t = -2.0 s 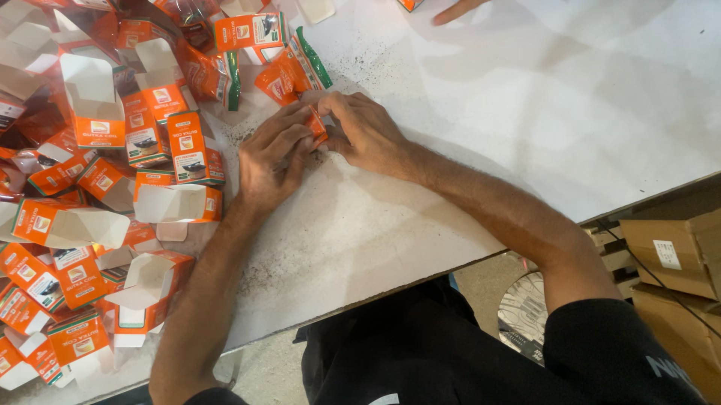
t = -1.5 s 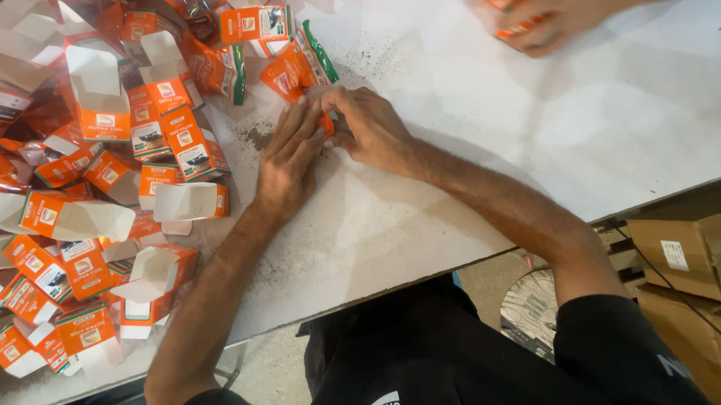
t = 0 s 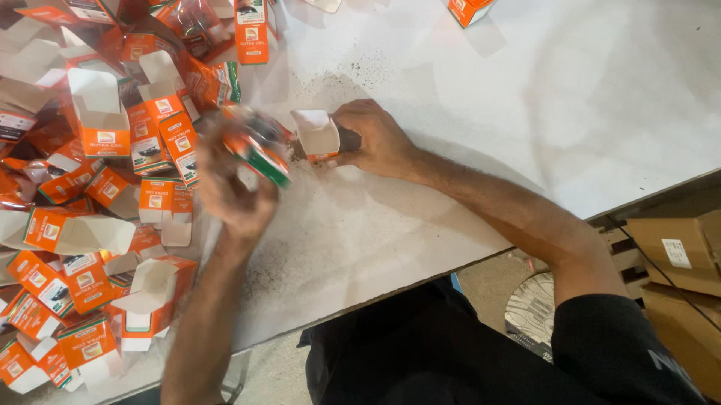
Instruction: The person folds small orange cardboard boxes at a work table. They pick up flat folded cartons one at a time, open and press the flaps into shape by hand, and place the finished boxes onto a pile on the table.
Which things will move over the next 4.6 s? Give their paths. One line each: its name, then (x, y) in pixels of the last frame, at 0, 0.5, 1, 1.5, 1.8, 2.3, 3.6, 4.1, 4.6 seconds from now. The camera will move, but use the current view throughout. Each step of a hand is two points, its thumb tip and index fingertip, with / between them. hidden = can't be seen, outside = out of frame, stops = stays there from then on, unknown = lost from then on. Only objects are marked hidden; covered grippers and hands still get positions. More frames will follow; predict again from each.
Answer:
orange pouch with green edge: (257, 149) (310, 134) (308, 142) (308, 143) hidden hidden hidden hidden hidden
small orange carton: (251, 32) (251, 32) (251, 32) (251, 32) (251, 32) (251, 32) (323, 115) (308, 122) (311, 119)
orange pouch with green edge: (214, 84) (214, 84) (214, 84) (214, 84) (214, 84) (214, 84) (254, 99) (313, 125) hidden
left hand: (270, 154)/(241, 132) (321, 155)/(310, 133) (300, 140)/(280, 119) (289, 137)/(297, 134) (299, 141)/(301, 119) (325, 161)/(316, 146) (269, 113)/(259, 88) (315, 140)/(311, 117) (315, 107)/(292, 96)
right hand: (332, 167)/(326, 127) (326, 167)/(320, 127) (323, 168)/(319, 111) (329, 163)/(312, 135) (324, 162)/(320, 131) (327, 159)/(318, 139) (332, 142)/(326, 91) (323, 149)/(312, 104) (329, 147)/(323, 92)

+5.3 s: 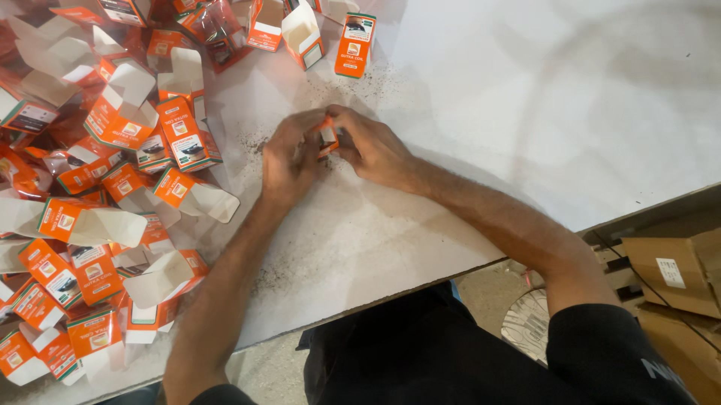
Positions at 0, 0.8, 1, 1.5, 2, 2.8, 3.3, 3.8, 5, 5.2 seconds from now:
small orange carton: (328, 135) (396, 74) outside outside outside hidden hidden hidden hidden hidden
small orange carton: (355, 45) (355, 45) (355, 45) (369, 63) (337, 120) (309, 120) (308, 133) (307, 121) (312, 130) (313, 129)
orange pouch with green edge: (216, 34) (216, 34) (216, 34) (243, 85) (269, 134) (313, 125) (311, 126) (314, 122) hidden hidden
left hand: (313, 142)/(316, 119) (305, 144)/(300, 125) (305, 129)/(300, 107) (293, 64)/(264, 26) (284, 147)/(275, 131) (312, 148)/(310, 126) (302, 134)/(288, 111) (312, 132)/(309, 126) (315, 145)/(307, 134) (314, 147)/(308, 130)
right hand: (338, 153)/(332, 124) (390, 97)/(384, 59) (357, 88)/(364, 20) (346, 99)/(354, 53) (333, 120)/(319, 89) (324, 161)/(313, 111) (319, 166)/(313, 110) (324, 158)/(322, 98) (322, 153)/(323, 118) (324, 152)/(322, 120)

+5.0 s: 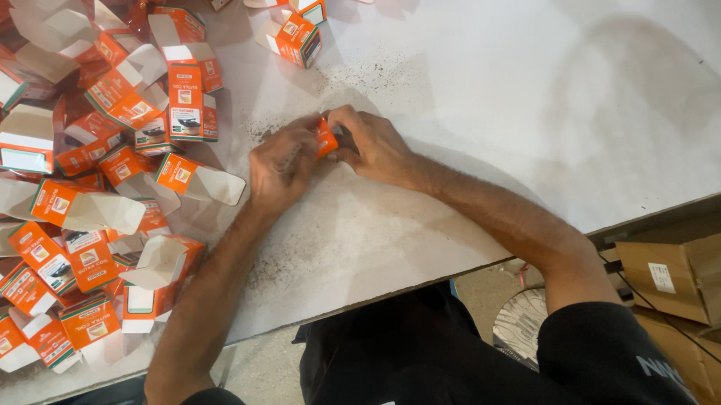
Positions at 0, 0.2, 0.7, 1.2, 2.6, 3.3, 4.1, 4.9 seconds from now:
small orange carton: (324, 138) (324, 138) (330, 138) outside outside outside hidden hidden
small orange carton: (295, 39) (295, 39) (295, 39) (312, 33) (341, 58) (343, 41) (325, 111) (323, 110)
orange pouch with green edge: hidden hidden hidden hidden hidden (267, 58) (259, 121) (324, 109)
left hand: (322, 148)/(314, 137) (321, 151)/(316, 134) (322, 157)/(325, 144) (327, 59)/(305, 21) unknown
right hand: (329, 157)/(331, 121) (330, 155)/(330, 122) (334, 154)/(327, 123) (350, 98)/(368, 47) (337, 88)/(343, 45) (339, 74)/(355, 18) (337, 141)/(335, 94) (333, 145)/(323, 102)

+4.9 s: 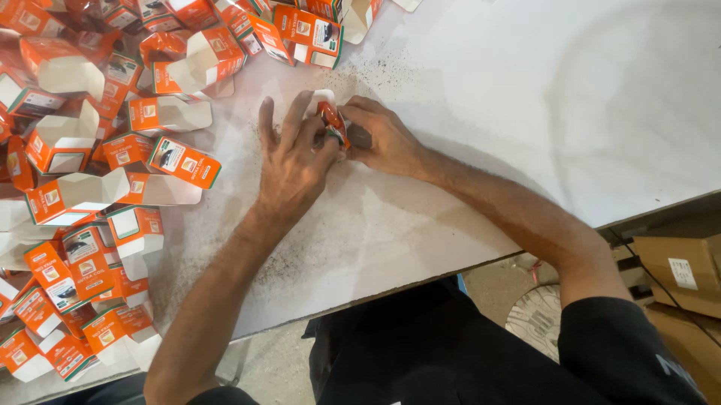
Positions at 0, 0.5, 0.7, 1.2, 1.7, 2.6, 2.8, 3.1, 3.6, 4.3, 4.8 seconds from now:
small orange carton: (330, 126) (323, 131) (323, 130) (319, 128) (318, 132) (323, 117) outside outside stops
orange pouch with green edge: (331, 124) (327, 138) (328, 138) (324, 131) hidden hidden hidden hidden hidden hidden hidden
small orange carton: (309, 36) (309, 36) (309, 36) (309, 36) (309, 36) (309, 36) (309, 36) (304, 25) (346, 62) (321, 118) (322, 121)
orange pouch with green edge: hidden hidden hidden hidden hidden hidden hidden hidden (192, 42) (326, 129) (324, 121)
left hand: (332, 151)/(325, 146) (323, 125)/(323, 114) (323, 123)/(327, 115) (315, 121)/(306, 113) (309, 125)/(309, 120) (317, 154)/(314, 129) (297, 136)/(292, 112) (202, 78)/(195, 57) (215, 54)/(213, 9) (329, 148)/(318, 119) (309, 115)/(292, 94)
right hand: (341, 158)/(330, 117) (337, 164)/(328, 117) (337, 161)/(330, 113) (337, 152)/(331, 107) (338, 152)/(325, 124) (347, 134)/(337, 113) (354, 77)/(364, 13) (306, 53)/outside (361, 26)/(319, 58) (344, 145)/(331, 112) (331, 154)/(326, 103)

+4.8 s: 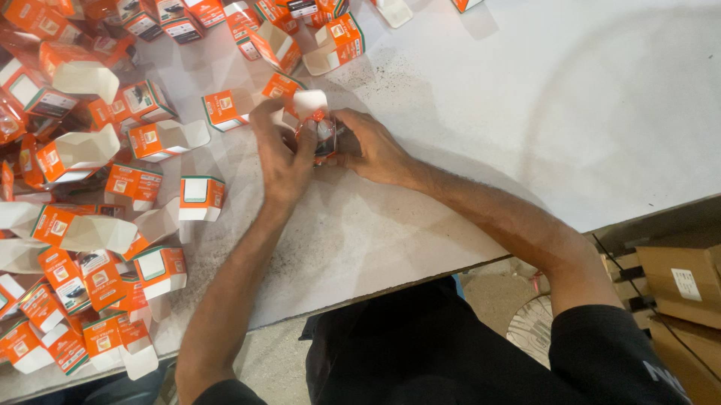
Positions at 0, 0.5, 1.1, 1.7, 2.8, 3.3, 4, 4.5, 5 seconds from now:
small orange carton: (320, 133) (316, 139) (317, 133) (324, 138) outside outside outside outside hidden
small orange carton: (282, 89) (282, 89) (282, 89) (282, 89) (304, 63) (331, 70) (308, 56) (348, 61) (328, 59)
left hand: (308, 127)/(291, 106) (314, 129)/(310, 121) (315, 135)/(305, 126) (315, 141)/(317, 117) (331, 89)/(306, 46) outside outside (313, 234)/(311, 199) (212, 82)/(209, 52)
right hand: (328, 164)/(324, 116) (329, 165)/(323, 108) (337, 158)/(322, 121) (336, 155)/(331, 127) (355, 98)/(361, 42) (333, 108)/(342, 69) (324, 114)/(324, 69) (335, 119)/(352, 64) (319, 98)/(337, 52)

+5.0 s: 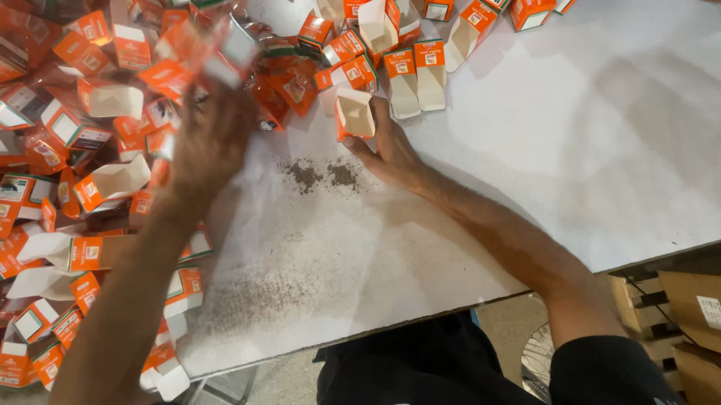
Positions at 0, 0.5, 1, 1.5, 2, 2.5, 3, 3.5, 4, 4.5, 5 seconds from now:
small orange carton: (354, 115) (334, 139) (343, 163) (343, 167) (340, 164) (339, 166) (346, 168) (347, 166) (468, 72) stops
orange pouch with green edge: (266, 104) (250, 103) (258, 144) (347, 173) (341, 164) hidden hidden hidden hidden hidden hidden
small orange carton: hidden hidden hidden (248, 196) (248, 196) (248, 196) (248, 196) (248, 196) (325, 164) (352, 153) (346, 158)
orange pouch with green edge: (293, 81) (293, 81) (293, 81) (293, 81) (293, 81) (293, 81) (293, 81) (293, 81) (293, 81) (290, 64) (336, 174)
left hand: (241, 124)/(239, 98) (262, 149)/(261, 115) (252, 147)/(255, 131) (345, 182)/(344, 165) (341, 154)/(343, 145) (335, 159)/(340, 156) (344, 186)/(343, 164) (346, 197)/(349, 177) (321, 190)/(303, 152) (313, 66)/(311, 24) (338, 183)/(324, 170)
right hand: (341, 139)/(359, 95) (333, 165)/(339, 124) (358, 189)/(354, 148) (360, 194)/(351, 158) (354, 193)/(355, 148) (356, 190)/(350, 166) (354, 184)/(358, 150) (361, 186)/(348, 173) (347, 193)/(346, 149) (352, 179)/(359, 127) (352, 184)/(346, 145)

